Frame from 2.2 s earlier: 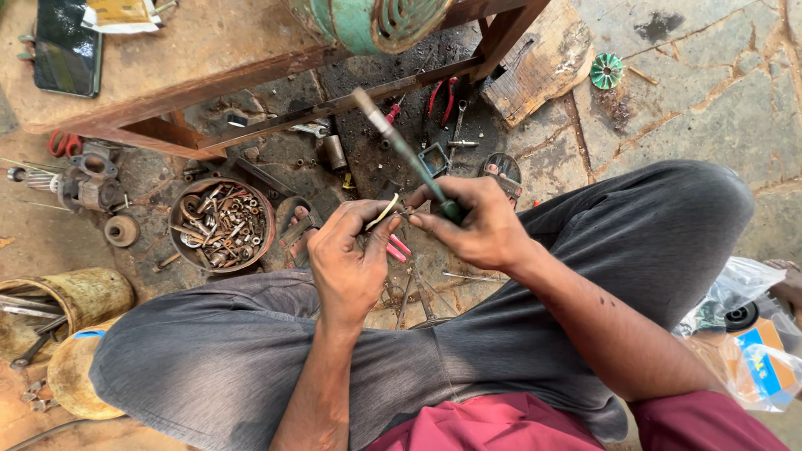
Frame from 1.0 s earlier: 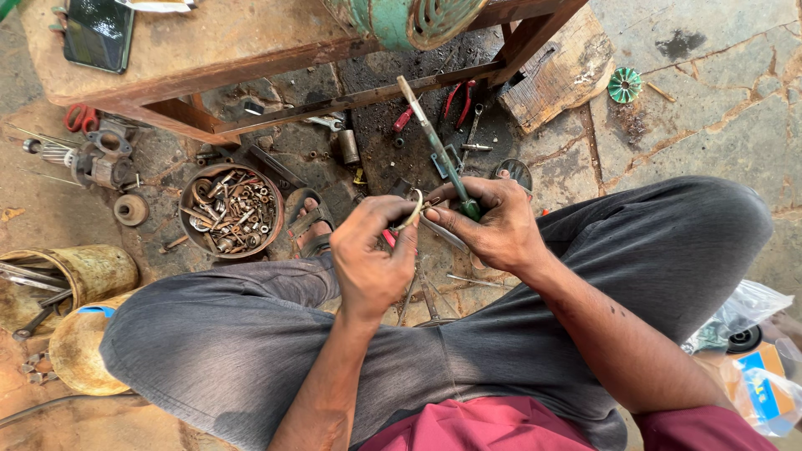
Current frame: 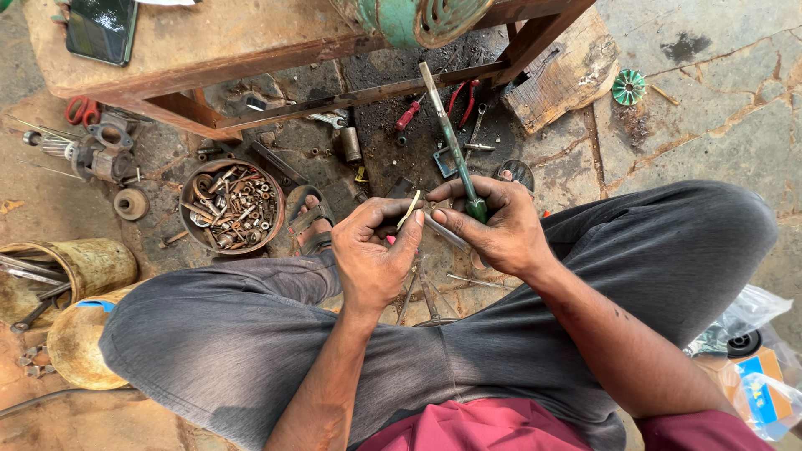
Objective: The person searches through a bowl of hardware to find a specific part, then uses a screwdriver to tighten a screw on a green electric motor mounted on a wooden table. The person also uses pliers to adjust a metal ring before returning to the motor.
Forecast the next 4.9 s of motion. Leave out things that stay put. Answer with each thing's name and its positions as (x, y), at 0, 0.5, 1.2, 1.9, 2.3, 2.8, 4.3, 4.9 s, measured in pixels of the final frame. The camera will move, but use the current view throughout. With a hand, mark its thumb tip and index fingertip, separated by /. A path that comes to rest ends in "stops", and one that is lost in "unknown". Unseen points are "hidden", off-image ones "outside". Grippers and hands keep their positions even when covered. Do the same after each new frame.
green-handled screwdriver: (456, 150) (455, 159) (454, 176) (436, 182) (440, 168) (468, 181) (458, 169) (467, 165)
folded yellowish sandpaper piece: (410, 209) (411, 215) (403, 212) (359, 198) hidden hidden hidden hidden
small metal screw: (427, 205) (427, 210) (420, 206) (413, 210) (422, 203) hidden (446, 200) (449, 201)
left hand: (420, 215)/(418, 205) (420, 220)/(415, 212) (415, 218)/(412, 216) (368, 196)/(371, 197) (395, 192)/(404, 187) (425, 193)/(428, 185) (435, 204)/(438, 192) (438, 207)/(443, 196)
right hand: (436, 217)/(435, 200) (437, 217)/(440, 203) (430, 210)/(435, 195) (421, 214)/(423, 202) (425, 209)/(429, 195) (450, 200)/(446, 187) (448, 210)/(461, 200) (452, 204)/(460, 196)

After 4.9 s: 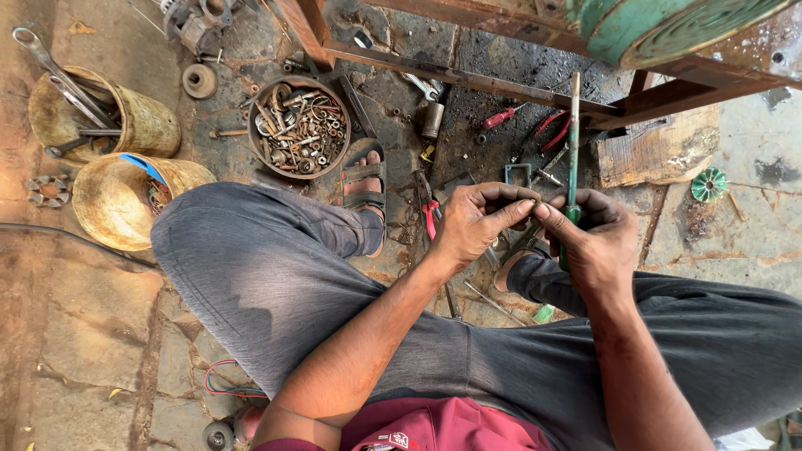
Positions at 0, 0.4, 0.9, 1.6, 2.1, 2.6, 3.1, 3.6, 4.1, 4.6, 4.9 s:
green-handled screwdriver: (573, 173) (556, 167) (549, 166) (572, 170) (573, 170) (558, 182) (569, 178) (508, 207) (475, 206) (479, 214) (487, 216)
left hand: (526, 205)/(533, 196) (522, 202)/(526, 192) (522, 206)/(527, 196) (523, 208)/(525, 194) (522, 206)/(524, 193) (519, 197)/(521, 192) (518, 193)/(517, 189) (161, 148)/(169, 135) (345, 166)/(336, 164) (316, 134)/(314, 139) (314, 143)/(312, 138)
right hand: (543, 207)/(550, 201) (536, 213)/(541, 202) (534, 211)/(540, 205) (540, 210)/(548, 195) (538, 207)/(547, 198) (528, 204)/(539, 198) (536, 207)/(542, 196) (493, 230)/(497, 211) (469, 228)/(475, 219) (473, 238)/(476, 231) (481, 239)/(487, 232)

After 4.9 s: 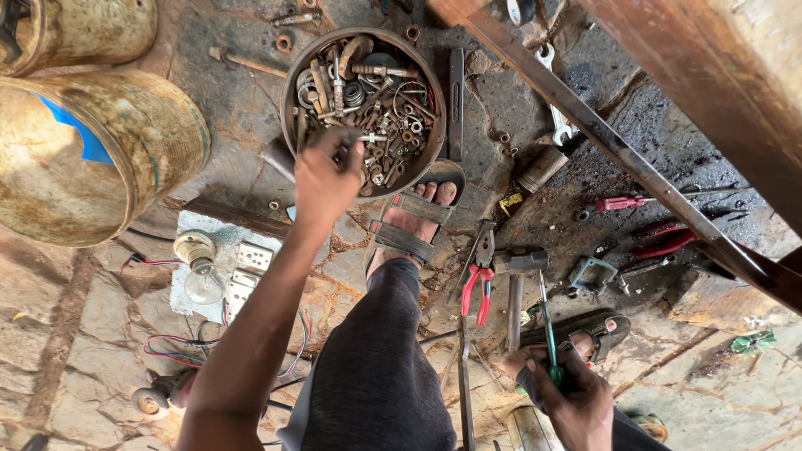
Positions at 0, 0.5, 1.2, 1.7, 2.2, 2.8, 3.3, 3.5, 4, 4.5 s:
green-handled screwdriver: (549, 336) (551, 333) (550, 335) (482, 244) (387, 247) (442, 200) (344, 176) (347, 197) (351, 189) (355, 192)
left hand: (357, 144)/(358, 136) (370, 165)/(373, 147) (364, 163)/(374, 156) (438, 209)/(447, 243) (379, 226)/(393, 248) (438, 166)/(450, 194) (348, 190)/(347, 199) (327, 195)/(335, 181) (367, 186)/(357, 187) (374, 187)/(370, 207)
right hand: (533, 367)/(539, 355) (537, 361)/(542, 352) (541, 357)/(543, 348) (465, 277)/(472, 265) (394, 266)/(386, 249) (440, 223)/(436, 210) (414, 188)/(453, 160) (413, 171)/(420, 156) (420, 175)/(420, 168) (424, 177)/(426, 165)

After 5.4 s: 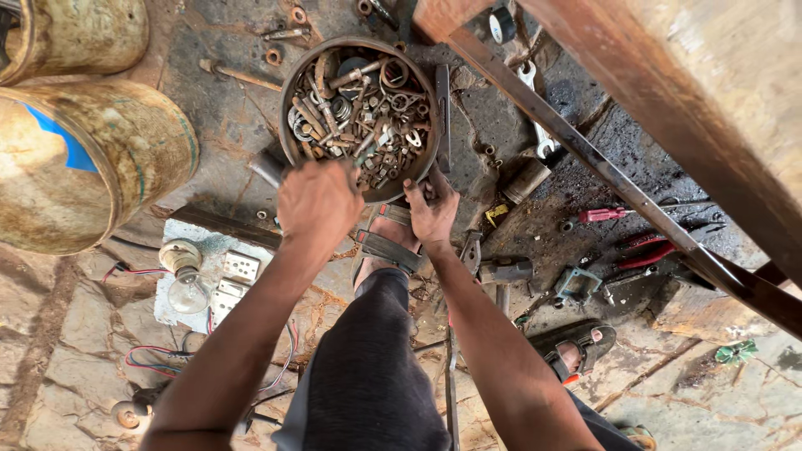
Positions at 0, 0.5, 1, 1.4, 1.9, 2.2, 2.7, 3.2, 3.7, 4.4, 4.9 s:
green-handled screwdriver: (338, 173) (358, 184) (340, 175) (352, 182) (357, 180) (358, 172) (358, 184) (327, 187) (313, 179) (351, 171) (313, 174)
left hand: (345, 180)/(342, 180) (373, 192)/(362, 191) (350, 178)/(337, 188) (368, 183)/(359, 186) (366, 180)/(363, 182) (369, 175)/(364, 172) (377, 170)/(364, 174) (337, 191)/(327, 195) (327, 189)/(318, 189) (350, 176)/(341, 185) (329, 171)/(325, 180)
right hand: (407, 179)/(418, 159) (410, 178)/(419, 153) (408, 180)/(420, 157) (408, 180)/(419, 158) (412, 182)/(418, 160) (411, 181)/(417, 164) (409, 183)/(418, 163) (406, 181)/(420, 157) (407, 180)/(415, 170) (406, 178)/(416, 177) (411, 179)/(414, 170)

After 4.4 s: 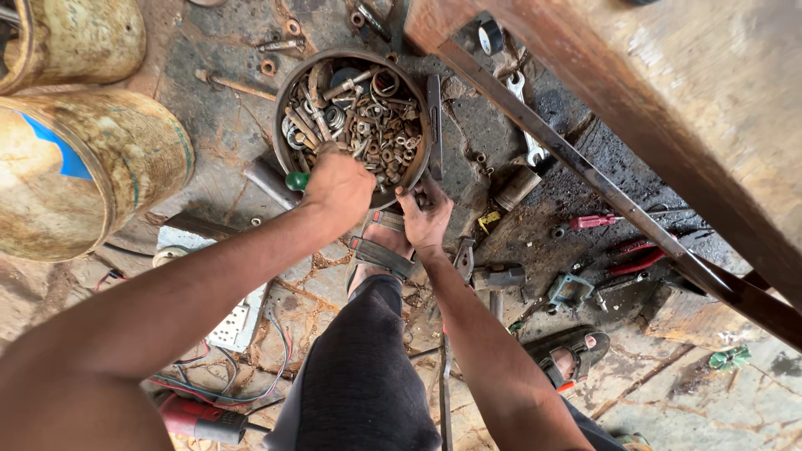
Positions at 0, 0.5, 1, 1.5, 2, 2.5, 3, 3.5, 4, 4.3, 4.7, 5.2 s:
green-handled screwdriver: (345, 182) (308, 185) (321, 168) (279, 200) (282, 198) (282, 169) (256, 193) (288, 158) (243, 214) (246, 217) (311, 166) (308, 177)
round metal bowl of nuts and bolts: (352, 129) (354, 130) (351, 132) (353, 130) (351, 133) (353, 138) (335, 135) stops
long rusty bolt: hidden hidden hidden (293, 180) (293, 180) (293, 180) (293, 180) (293, 180) (293, 180) (322, 178) (356, 155) (373, 145)
left hand: (344, 186)/(336, 195) (323, 182)/(320, 191) (332, 166)/(327, 172) (285, 195)/(282, 215) (302, 206)/(294, 209) (294, 177)/(286, 184) (274, 193)/(260, 195) (285, 152)/(286, 164) (250, 206)/(239, 217) (263, 210)/(256, 217) (320, 166)/(314, 180) (339, 168)/(315, 179)
right hand: (400, 188)/(410, 187) (404, 189)/(408, 180) (403, 190)/(408, 182) (404, 188)/(410, 168) (399, 191)/(403, 182) (406, 190)/(408, 186) (360, 195)/(368, 190) (355, 188)/(395, 189) (344, 197)/(351, 188) (372, 186)/(405, 164) (432, 155)/(439, 152) (435, 161)/(442, 154)

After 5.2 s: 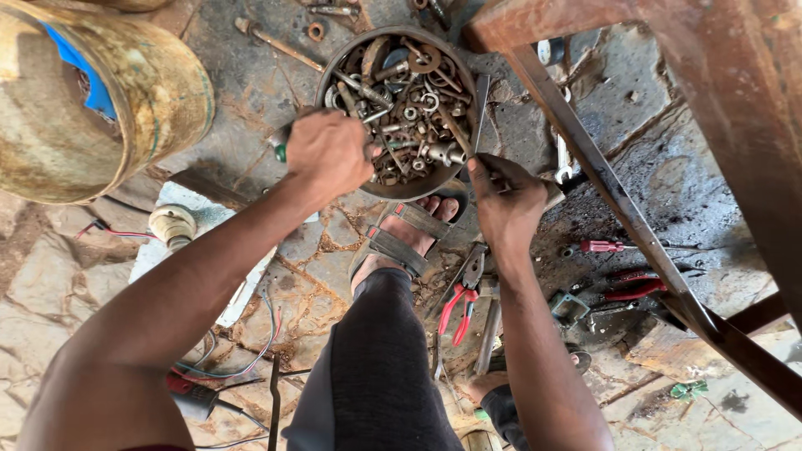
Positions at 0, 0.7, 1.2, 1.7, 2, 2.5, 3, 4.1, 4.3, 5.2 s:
green-handled screwdriver: (333, 152) (295, 140) (292, 145) (316, 203) (307, 201) (303, 206) (271, 190) (333, 184) (378, 164) (341, 146)
long rusty bolt: (457, 134) (397, 160) (375, 173) (357, 166) (413, 185) (368, 142) (370, 168) (361, 177) (396, 146) (386, 190)
left hand: (367, 148)/(340, 155) (301, 137)/(300, 148) (301, 137)/(290, 146) (320, 184)/(333, 172) (307, 196)/(326, 203) (320, 179)/(323, 187) (283, 167)/(302, 164) (348, 163)/(354, 163) (378, 145)/(381, 142) (356, 133)/(358, 140)
right hand: (474, 161)/(480, 155) (441, 178)/(439, 165) (393, 208)/(420, 205) (379, 206)/(398, 192) (439, 211)/(464, 185) (407, 153)/(396, 130) (402, 208)/(405, 164) (404, 201)/(399, 180) (427, 153)/(421, 138) (414, 202)/(396, 177)

